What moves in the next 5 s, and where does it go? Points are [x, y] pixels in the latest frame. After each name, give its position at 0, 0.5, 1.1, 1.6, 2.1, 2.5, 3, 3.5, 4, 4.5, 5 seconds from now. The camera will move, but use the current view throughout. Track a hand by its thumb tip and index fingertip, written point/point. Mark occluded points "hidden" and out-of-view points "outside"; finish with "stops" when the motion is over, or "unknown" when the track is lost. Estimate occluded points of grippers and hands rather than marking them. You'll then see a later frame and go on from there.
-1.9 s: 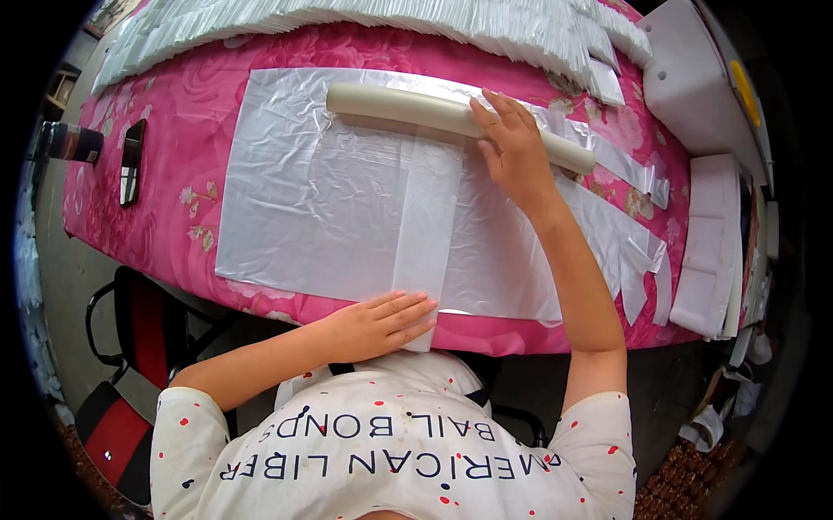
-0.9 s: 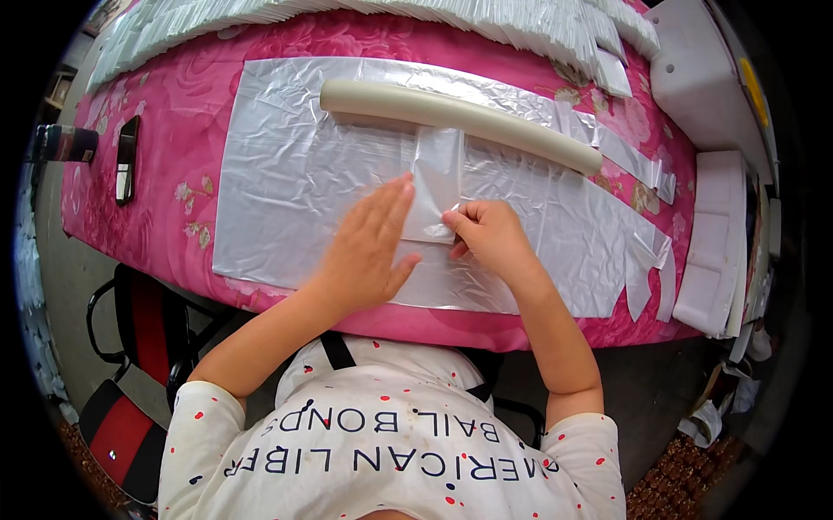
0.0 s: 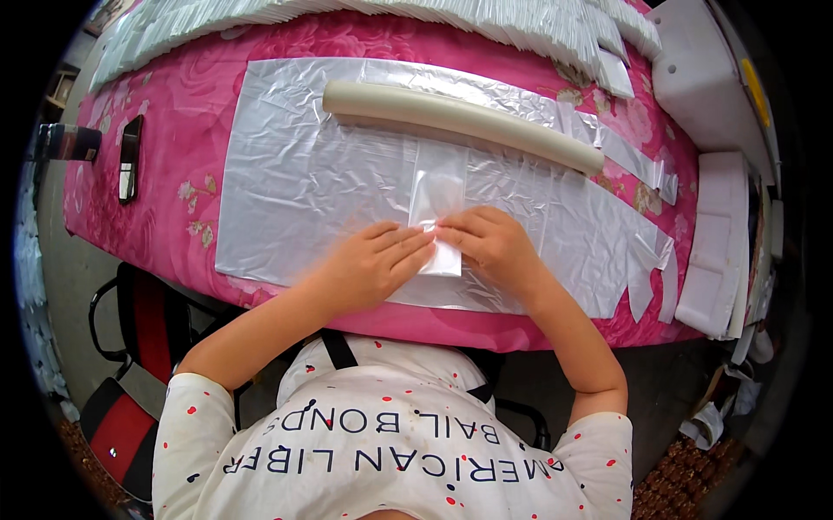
cream plastic pipe: [466, 118] [466, 118] [466, 118] [466, 118] [466, 118] [466, 118] [466, 118] [480, 132] [484, 208] [514, 230] [514, 230]
translucent white plastic apron: [439, 224] [430, 209] [436, 209] [431, 209] [313, 301] [343, 321] [613, 75] stops
left hand: [404, 268]/[428, 243] [412, 244]/[391, 190] [458, 263]/[433, 181] [424, 267]/[402, 192] [304, 325]/[314, 325] [338, 330]/[335, 319] [366, 309]/[374, 280] [380, 288]/[396, 251] [492, 302]/[500, 248] [449, 249]/[449, 182] [346, 225]/[333, 160]
right hand: [461, 246]/[443, 229] [449, 217]/[458, 234] [447, 218]/[456, 234] [455, 224]/[467, 176] [301, 313]/[307, 251] [363, 314]/[356, 301] [631, 78]/[628, 78] [543, 169]/[554, 137] [566, 278]/[586, 240] [565, 266]/[589, 232] [510, 256]/[536, 212]

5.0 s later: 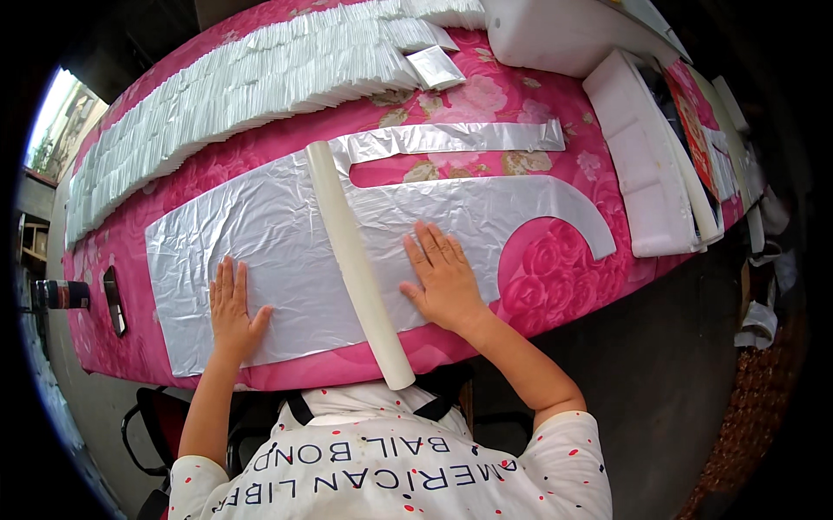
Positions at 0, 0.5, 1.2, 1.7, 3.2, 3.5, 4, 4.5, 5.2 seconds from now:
cream plastic pipe: [351, 264] [351, 264] [351, 264] [360, 263] [354, 267] [370, 275] [358, 283] stops
translucent white plastic apron: [377, 244] [377, 244] [411, 247] [323, 266] [290, 257] [302, 253] [306, 243] [314, 236] [279, 235]
left hand: [270, 308]/[241, 263] [270, 305]/[241, 262] [385, 305]/[384, 273] [225, 313]/[232, 314] [330, 301]/[326, 261] [352, 296]/[341, 254] [354, 298]/[342, 257] [354, 301]/[342, 260] [362, 300]/[344, 258]
right hand: [405, 284]/[410, 236] [575, 218]/[585, 199] [405, 305]/[409, 292] [383, 365]/[398, 345] [388, 385]/[416, 381] [398, 395]/[425, 396] [343, 265]/[384, 269] [395, 127]/[391, 122] [186, 267]/[181, 242]

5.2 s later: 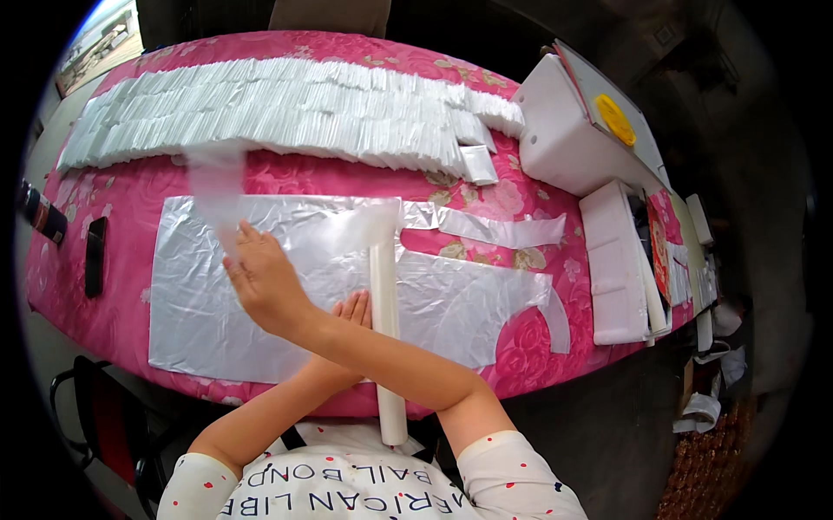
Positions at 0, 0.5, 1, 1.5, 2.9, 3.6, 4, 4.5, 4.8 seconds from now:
cream plastic pipe: [387, 328] [387, 328] [389, 332] [268, 309] [274, 334] [293, 375] [299, 433] [352, 331] [357, 313]
translucent white plastic apron: [325, 266] [272, 278] [300, 271] [247, 285] [287, 273] [331, 312] [418, 280] [352, 273] [348, 274]
left hand: [373, 344]/[367, 303] [345, 332]/[348, 290] [344, 228]/[363, 234] [204, 291]/[214, 283] [260, 399]/[270, 401] [263, 436]/[277, 435] [256, 467]/[262, 455] [330, 371]/[345, 344] [330, 404]/[340, 352]
right hand: [228, 263]/[226, 235] [287, 348]/[278, 301] [401, 369]/[392, 326] [251, 435]/[215, 399] [260, 288]/[276, 270] [378, 244]/[381, 249] [476, 211]/[475, 214] [393, 214]/[392, 216] [393, 206]/[391, 200]

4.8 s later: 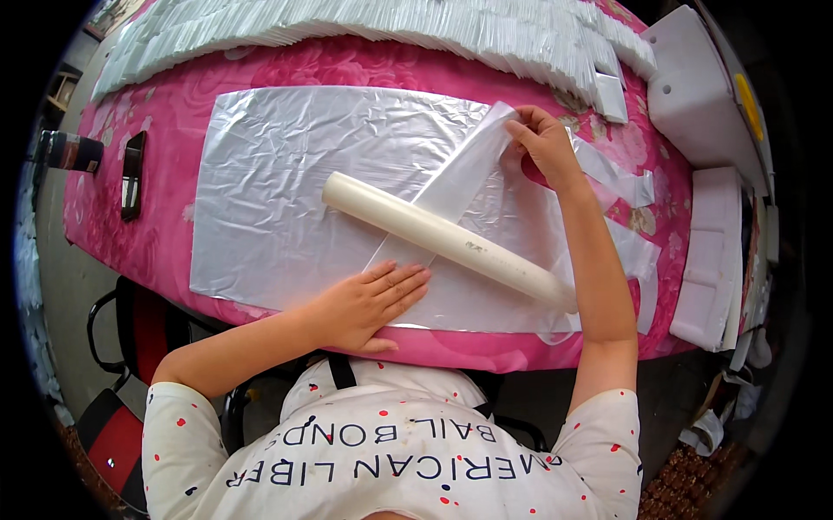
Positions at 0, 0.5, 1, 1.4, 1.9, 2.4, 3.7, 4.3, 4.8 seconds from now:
cream plastic pipe: [450, 242] [470, 236] [493, 268] [473, 204] [472, 183] stops
translucent white plastic apron: [449, 195] [437, 242] [440, 220] [436, 244] [433, 266] [433, 289] [447, 233] [430, 260] [437, 255]
left hand: [400, 345]/[423, 286] [432, 368]/[443, 311] [412, 355]/[438, 314] [413, 354]/[441, 329] [397, 363]/[422, 348] [409, 329]/[429, 283] [419, 276]/[442, 253] [404, 301]/[412, 264] [437, 288]/[427, 217]
right hand: [511, 120]/[507, 112] [475, 262]/[470, 218] [496, 292]/[496, 249] [467, 224]/[460, 184] [451, 292]/[424, 260] [450, 305]/[438, 285] [472, 254]/[451, 230] [450, 280]/[448, 278] [446, 262]/[451, 274]

